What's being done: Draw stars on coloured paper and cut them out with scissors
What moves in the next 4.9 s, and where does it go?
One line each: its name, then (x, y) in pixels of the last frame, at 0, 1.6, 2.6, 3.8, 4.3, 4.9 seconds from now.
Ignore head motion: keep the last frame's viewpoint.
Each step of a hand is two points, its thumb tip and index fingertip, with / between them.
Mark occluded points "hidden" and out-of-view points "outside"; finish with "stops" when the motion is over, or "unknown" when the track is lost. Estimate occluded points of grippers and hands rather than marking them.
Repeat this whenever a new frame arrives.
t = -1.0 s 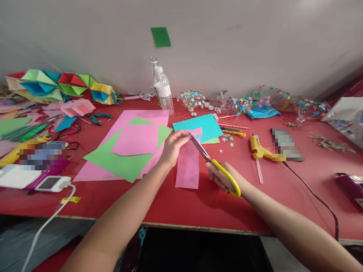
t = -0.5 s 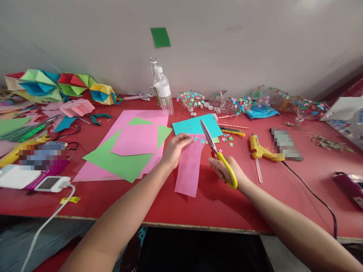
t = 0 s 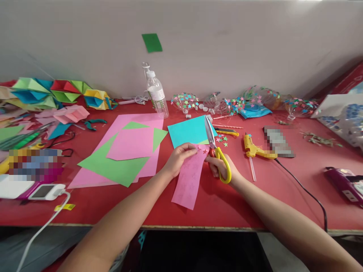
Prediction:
yellow-handled scissors: (218, 150) (223, 146) (217, 152) (210, 161) (209, 163) (208, 163)
pink paper strip with star cutouts: (190, 176) (202, 171) (180, 145) (178, 146) (180, 147) (182, 148)
left hand: (199, 150)/(195, 151) (198, 137)/(200, 140) (181, 137)/(180, 134) stops
right hand: (205, 158)/(213, 167) (211, 156)/(218, 161) (205, 156)/(221, 163) (200, 167)/(214, 174) (198, 165)/(210, 176) (197, 166)/(209, 178)

